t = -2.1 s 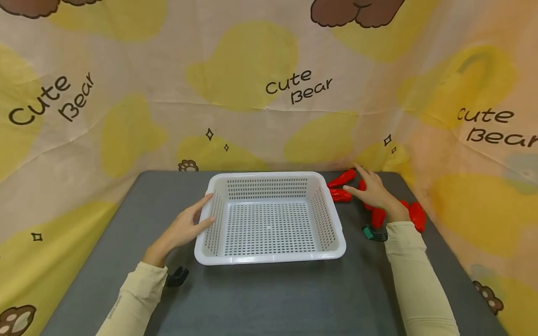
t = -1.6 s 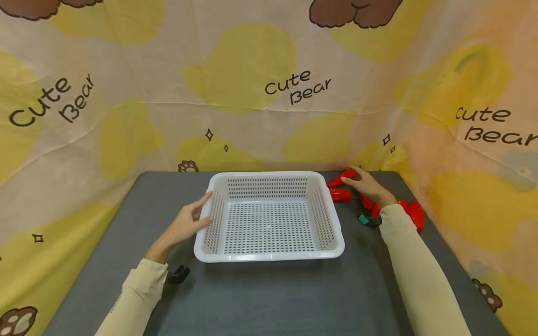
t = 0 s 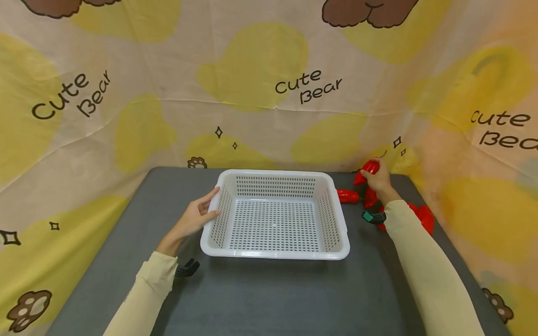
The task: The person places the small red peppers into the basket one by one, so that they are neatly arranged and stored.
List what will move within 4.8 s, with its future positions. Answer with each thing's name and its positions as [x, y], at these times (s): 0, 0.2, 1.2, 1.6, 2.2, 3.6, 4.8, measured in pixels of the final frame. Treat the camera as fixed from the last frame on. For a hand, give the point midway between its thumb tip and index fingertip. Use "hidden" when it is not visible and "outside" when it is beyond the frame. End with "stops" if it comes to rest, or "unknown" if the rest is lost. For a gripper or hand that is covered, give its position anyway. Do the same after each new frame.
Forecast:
small red pepper: [367, 172] [367, 167] [336, 159] [321, 162] [301, 166] [247, 193] [239, 217]
right hand: [364, 164] [363, 159] [333, 151] [317, 154] [297, 158] [241, 184] [232, 209]

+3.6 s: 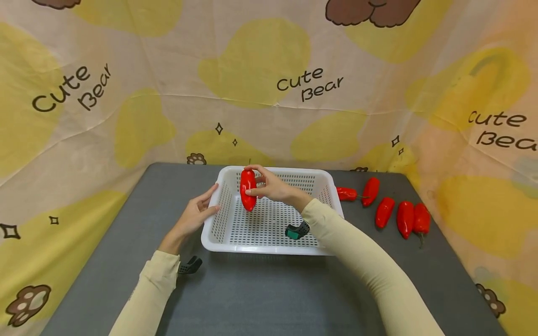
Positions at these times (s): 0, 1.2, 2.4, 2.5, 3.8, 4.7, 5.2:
small red pepper: [248, 189] [240, 214] [234, 222] stops
right hand: [242, 180] [233, 206] [241, 209] [242, 207] [288, 173] [332, 167] [350, 174]

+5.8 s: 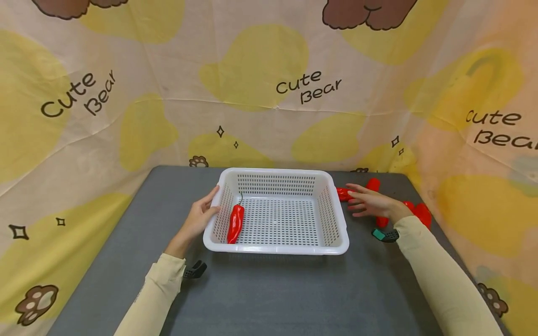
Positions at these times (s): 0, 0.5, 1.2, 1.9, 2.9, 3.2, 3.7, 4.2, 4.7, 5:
small red pepper: [344, 194] [343, 190] [347, 189] [351, 186] [342, 169] [332, 168] [316, 171] [301, 171] [289, 178] [282, 181]
right hand: [345, 189] [336, 187] [342, 188] [347, 182] [339, 165] [328, 163] [312, 166] [297, 168] [283, 175] [276, 179]

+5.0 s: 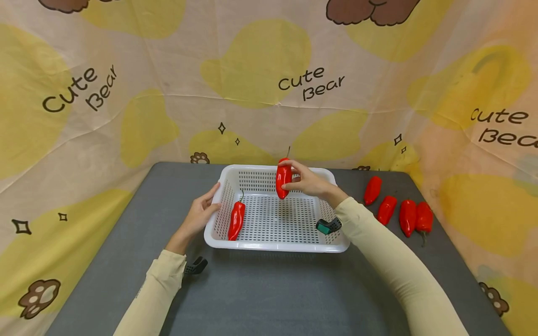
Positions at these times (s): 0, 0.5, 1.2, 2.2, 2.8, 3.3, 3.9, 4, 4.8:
small red pepper: [283, 178] [274, 180] [261, 194] [254, 212] [253, 220] stops
right hand: [277, 176] [267, 179] [254, 190] [248, 208] [246, 215] [245, 219] [254, 211] [256, 209] [295, 179]

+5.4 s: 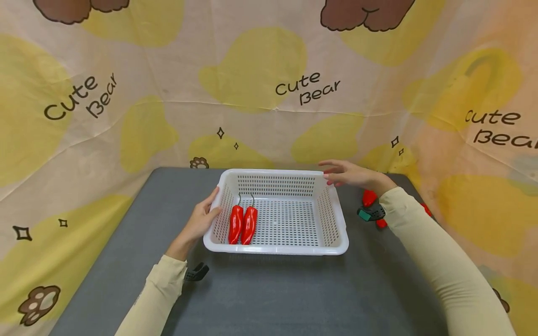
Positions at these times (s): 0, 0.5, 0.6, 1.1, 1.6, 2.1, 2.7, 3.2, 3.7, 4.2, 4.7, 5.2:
small red pepper: [369, 197] [369, 197] [369, 197] [369, 197] [369, 197] [369, 197] [366, 194] [365, 190] [357, 174] [336, 170] [319, 169] [304, 170]
right hand: [319, 171] [332, 168] [335, 168] [353, 170] [364, 174] [366, 181] [361, 191] [361, 187] [352, 171] [334, 166] [317, 166] [301, 167]

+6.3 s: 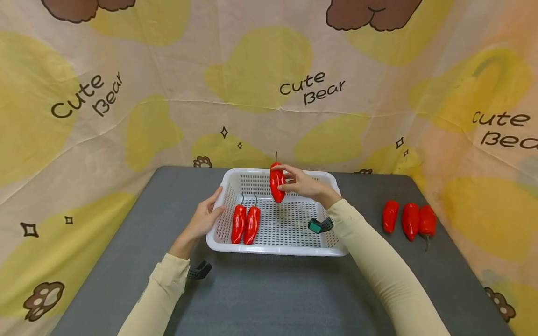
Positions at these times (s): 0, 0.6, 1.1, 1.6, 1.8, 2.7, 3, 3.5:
small red pepper: [277, 182] [272, 194] [269, 201] [268, 209] [269, 215] [266, 226] stops
right hand: [272, 179] [265, 191] [262, 195] [261, 204] [262, 209] [262, 223] stops

